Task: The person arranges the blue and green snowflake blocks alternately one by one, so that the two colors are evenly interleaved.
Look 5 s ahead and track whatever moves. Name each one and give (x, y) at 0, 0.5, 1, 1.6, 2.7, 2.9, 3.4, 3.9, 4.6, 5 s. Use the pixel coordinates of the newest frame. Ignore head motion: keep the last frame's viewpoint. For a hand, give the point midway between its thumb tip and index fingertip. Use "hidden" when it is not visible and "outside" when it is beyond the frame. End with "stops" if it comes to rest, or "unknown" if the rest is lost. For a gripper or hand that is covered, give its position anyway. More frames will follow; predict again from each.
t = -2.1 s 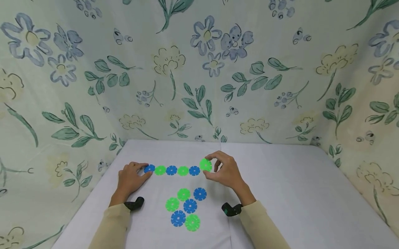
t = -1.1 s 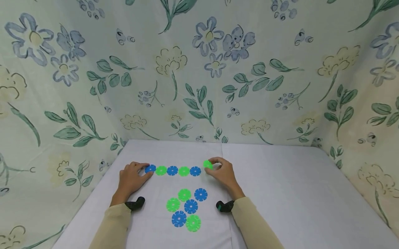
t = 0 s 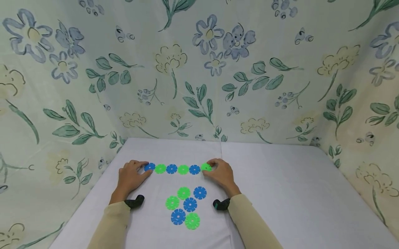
right hand: (208, 169) (208, 170) (208, 170) (208, 171) (209, 169) (208, 169) (209, 169) (207, 174) (204, 186) (203, 190)

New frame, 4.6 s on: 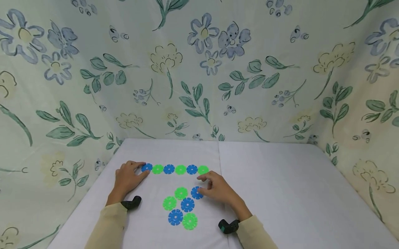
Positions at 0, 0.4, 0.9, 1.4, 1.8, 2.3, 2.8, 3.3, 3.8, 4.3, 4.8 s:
blue snowflake block: (197, 193) (197, 193) (198, 193) (198, 193) (198, 193) (198, 193) (198, 193) (198, 193) (198, 187) (205, 179) (215, 166)
right hand: (201, 186) (200, 190) (199, 194) (199, 194) (199, 195) (199, 195) (199, 195) (199, 195) (199, 189) (207, 182) (216, 167)

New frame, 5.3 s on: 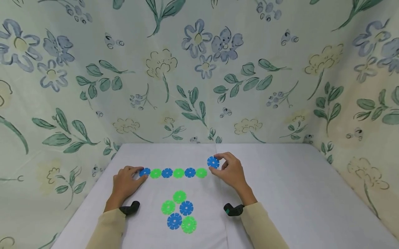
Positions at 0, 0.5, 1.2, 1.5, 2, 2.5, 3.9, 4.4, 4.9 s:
blue snowflake block: (213, 163) (213, 166) (213, 170) (213, 171) stops
right hand: (215, 163) (215, 166) (215, 171) (215, 172) (215, 173) (215, 173) (216, 171) (212, 163) (208, 159)

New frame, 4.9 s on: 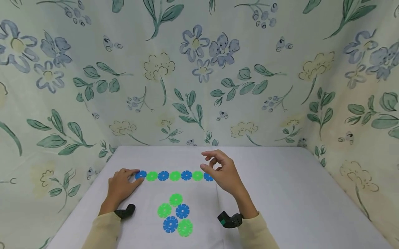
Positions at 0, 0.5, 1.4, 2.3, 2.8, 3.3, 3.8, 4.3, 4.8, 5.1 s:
right hand: (205, 161) (196, 176) (185, 207) (184, 228) (184, 231) stops

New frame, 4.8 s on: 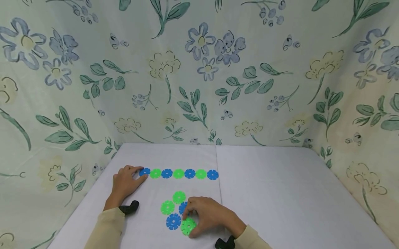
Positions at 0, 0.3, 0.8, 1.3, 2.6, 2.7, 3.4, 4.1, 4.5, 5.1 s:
green snowflake block: (189, 226) (189, 226) (191, 217) (198, 203) (223, 171) (225, 168) (233, 163) (230, 166) (229, 171) (226, 175)
right hand: (189, 231) (189, 229) (191, 220) (197, 206) (223, 172) (226, 169) (234, 163) (232, 167) (231, 170) (228, 175)

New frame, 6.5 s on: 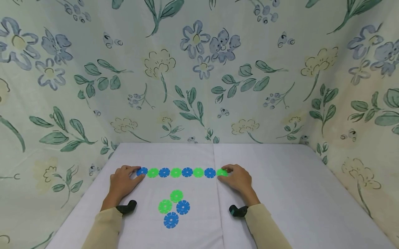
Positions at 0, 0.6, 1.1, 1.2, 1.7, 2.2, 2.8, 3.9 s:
right hand: (224, 174) (224, 173) (227, 168) (227, 165) (225, 152) (216, 153) (198, 167) (189, 198)

